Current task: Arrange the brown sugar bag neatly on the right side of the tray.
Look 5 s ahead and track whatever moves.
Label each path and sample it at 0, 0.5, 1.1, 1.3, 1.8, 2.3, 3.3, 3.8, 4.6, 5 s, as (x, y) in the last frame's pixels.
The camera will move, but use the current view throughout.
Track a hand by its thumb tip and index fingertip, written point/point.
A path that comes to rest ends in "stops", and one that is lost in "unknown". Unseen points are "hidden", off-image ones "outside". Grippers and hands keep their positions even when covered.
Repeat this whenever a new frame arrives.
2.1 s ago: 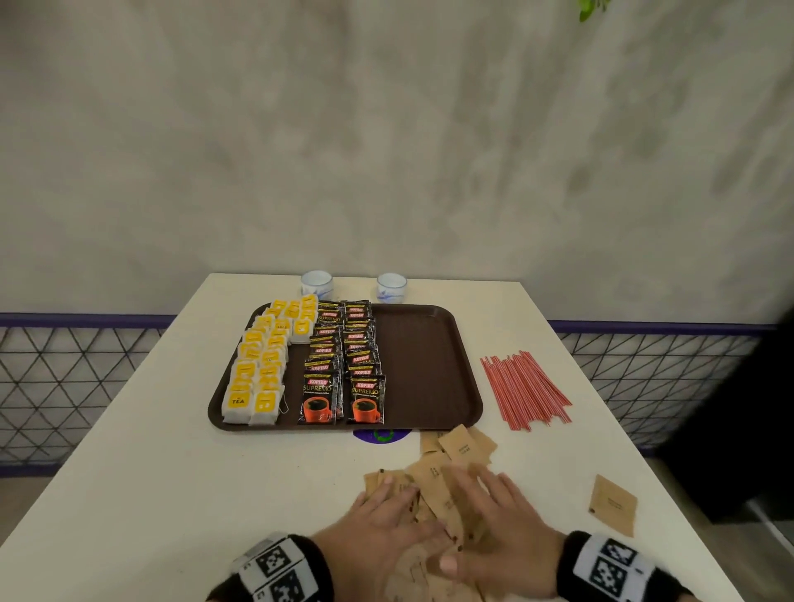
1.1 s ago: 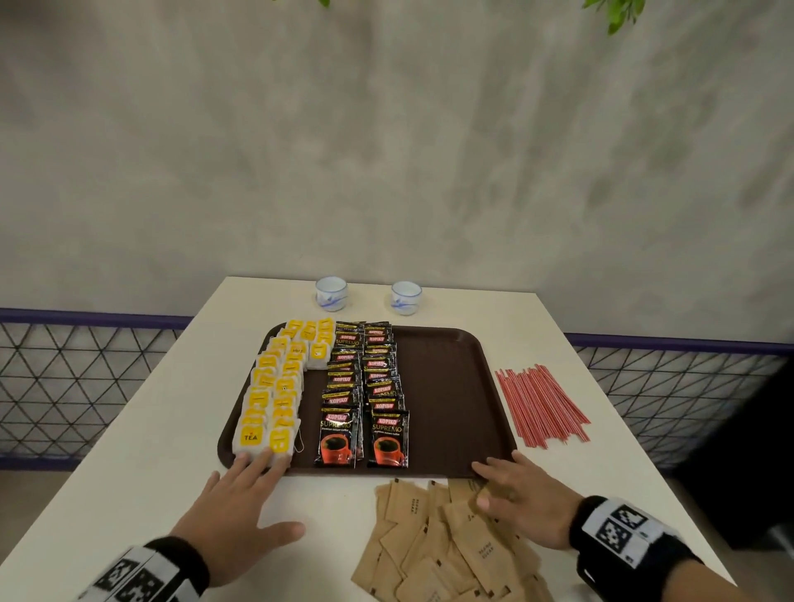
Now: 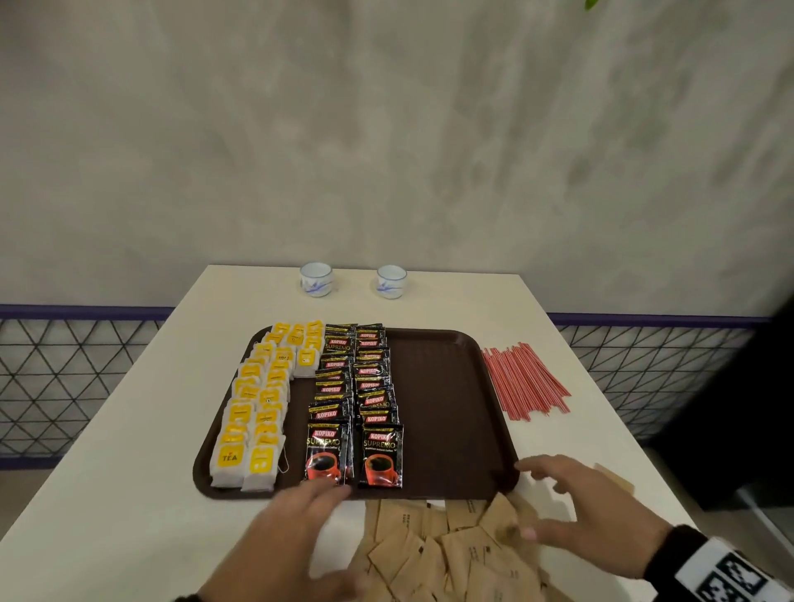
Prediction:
loose pile of brown sugar packets: (449, 555) (464, 562) (422, 537) stops
small stack of brown sugar packets: hidden (516, 511) (559, 483) (574, 466) (462, 448) (444, 423) (434, 422) (429, 461) (420, 447) (404, 418)
single brown sugar packet: hidden hidden hidden hidden (474, 487) (393, 427) (434, 438) hidden hidden hidden
single brown sugar packet: hidden hidden (427, 530) (403, 519) (374, 536) (374, 536) (374, 536) (376, 540) (392, 484) (386, 451)
left hand: (373, 590)/(364, 469) (443, 593)/(454, 549) (412, 538)/(408, 545) (388, 521)/(389, 539) (435, 454)/(420, 410) (396, 411)/(397, 408) (405, 488)/(377, 458) (371, 544)/(374, 491) (391, 447)/(393, 456) (402, 418)/(382, 388)
right hand: (503, 538)/(502, 463) (518, 575)/(485, 522) (553, 496)/(543, 475) (545, 487)/(547, 437) (460, 467)/(466, 420) (450, 421)/(448, 388) (443, 424)/(437, 404) (437, 462)/(430, 441) (427, 450)/(422, 425) (409, 426)/(410, 394)

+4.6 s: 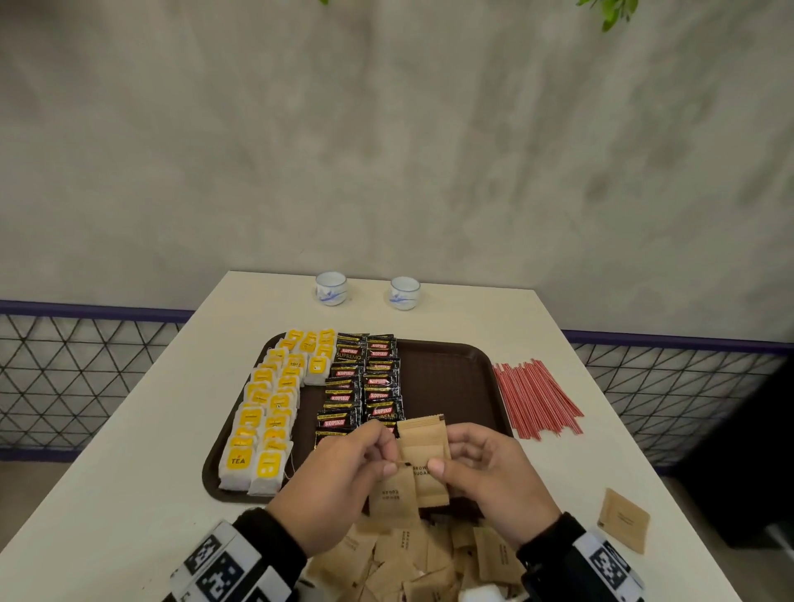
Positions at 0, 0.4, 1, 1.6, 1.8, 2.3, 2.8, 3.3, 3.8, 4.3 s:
small stack of brown sugar packets: (424, 460) (409, 429) (407, 363) (408, 360) (409, 367) (430, 359) (419, 358) (417, 359) (411, 360) (410, 360)
single brown sugar packet: (393, 495) (389, 461) (400, 380) hidden hidden hidden hidden hidden hidden hidden
left hand: (395, 459)/(396, 468) (407, 430)/(389, 398) (401, 374)/(414, 363) (404, 374)/(409, 360) (405, 381)/(410, 368) (330, 346)/(329, 340) (327, 347)/(330, 339) (332, 349)/(335, 343) (328, 353)/(332, 347) (326, 353)/(330, 348)
right hand: (431, 464)/(428, 438) (414, 438)/(417, 406) (409, 371)/(413, 344) (417, 368)/(418, 350) (419, 374)/(419, 357) (437, 365)/(438, 354) (428, 364)/(425, 351) (429, 358)/(434, 349) (421, 364)/(420, 361) (426, 362)/(429, 347)

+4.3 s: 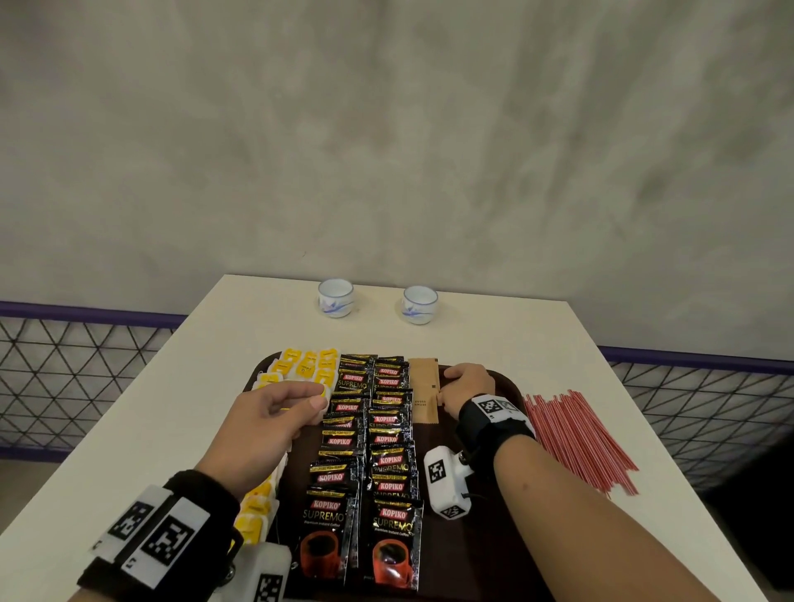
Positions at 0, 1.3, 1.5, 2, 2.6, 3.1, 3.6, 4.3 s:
small stack of brown sugar packets: hidden hidden hidden hidden hidden outside outside (416, 515)
single brown sugar packet: hidden hidden hidden hidden hidden outside outside (375, 498)
left hand: (320, 396)/(326, 387) (309, 424)/(317, 414) (303, 428)/(311, 418) (300, 427)/(308, 417) outside outside outside/(314, 589) (382, 515)/(370, 512)
right hand: (443, 394)/(447, 374) (438, 398)/(447, 380) (432, 399)/(443, 385) (433, 399)/(447, 383) outside outside (405, 591)/(413, 593) (408, 486)/(412, 471)

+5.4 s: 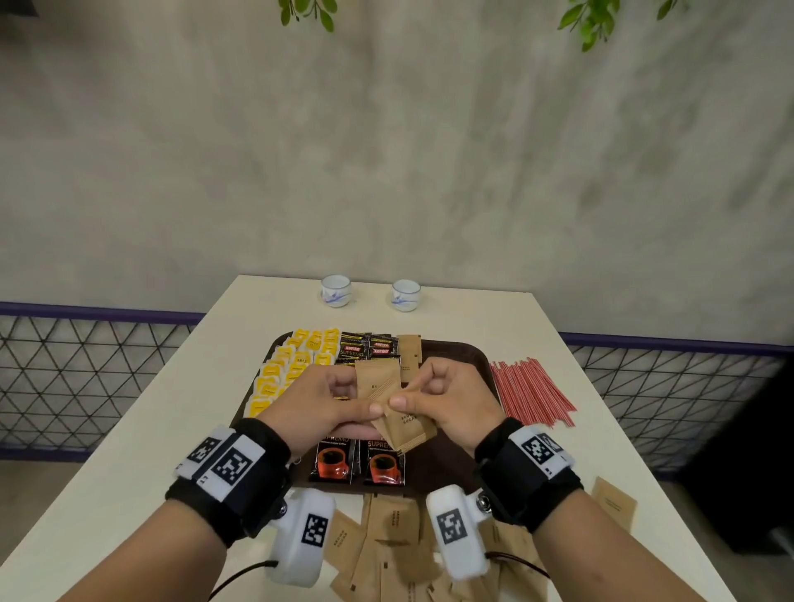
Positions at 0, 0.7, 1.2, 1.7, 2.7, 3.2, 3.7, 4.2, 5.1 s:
small stack of brown sugar packets: (395, 405) (384, 396) (414, 404) (413, 399) (420, 395) (418, 397) (438, 375) (418, 380) (415, 382)
left hand: (383, 410)/(393, 382) (366, 373)/(382, 375) (399, 380)/(410, 377) (403, 388)/(409, 375) (408, 380)/(425, 379) (406, 387)/(417, 387) (386, 363)/(384, 361) (361, 356)/(358, 359) (355, 367)/(360, 364)
right hand: (389, 403)/(410, 393) (375, 398)/(398, 362) (396, 421)/(408, 358) (428, 412)/(438, 396) (428, 390)/(424, 374) (427, 394)/(418, 387) (445, 374)/(443, 371) (427, 376)/(431, 378) (421, 357)/(424, 365)

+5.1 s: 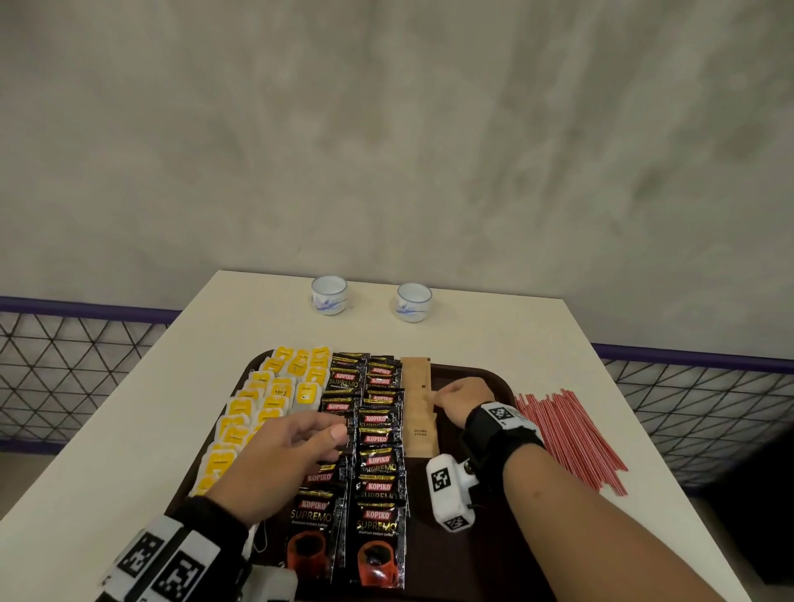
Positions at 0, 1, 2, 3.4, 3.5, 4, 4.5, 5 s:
left hand: (341, 425)/(348, 418) (334, 427)/(343, 420) (334, 427)/(339, 418) (334, 449)/(339, 428) (343, 438)/(339, 427) (336, 441)/(339, 428) (327, 443)/(329, 433) (313, 439)/(327, 432)
right hand: (429, 392)/(433, 401) (416, 387)/(433, 396) (419, 383)/(440, 396) (451, 427)/(447, 423) (450, 428)/(440, 423) (447, 436)/(436, 425) (424, 389)/(428, 402) (415, 394)/(430, 397)

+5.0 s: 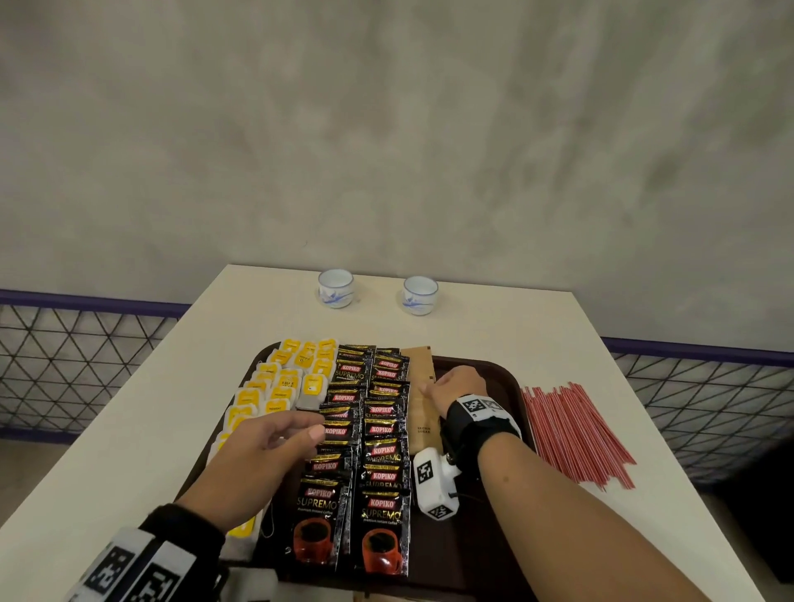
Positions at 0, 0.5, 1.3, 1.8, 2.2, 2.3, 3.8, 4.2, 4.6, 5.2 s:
small stack of brown sugar packets: hidden hidden outside outside (456, 592) (444, 579) (504, 556) outside (456, 600) outside
single brown sugar packet: hidden hidden outside outside (411, 589) (417, 567) outside hidden hidden hidden
left hand: (319, 429)/(332, 422) (318, 515)/(331, 495) outside outside (412, 581)/(420, 576) (417, 564)/(426, 553) outside/(460, 551) outside/(493, 594) outside/(466, 585) outside/(473, 573)
right hand: (421, 387)/(436, 390) (462, 377)/(471, 382) outside outside (463, 599)/(468, 590) outside/(452, 585) (518, 557)/(490, 530) (473, 579)/(446, 556) (476, 573)/(449, 549) (463, 588)/(444, 576)

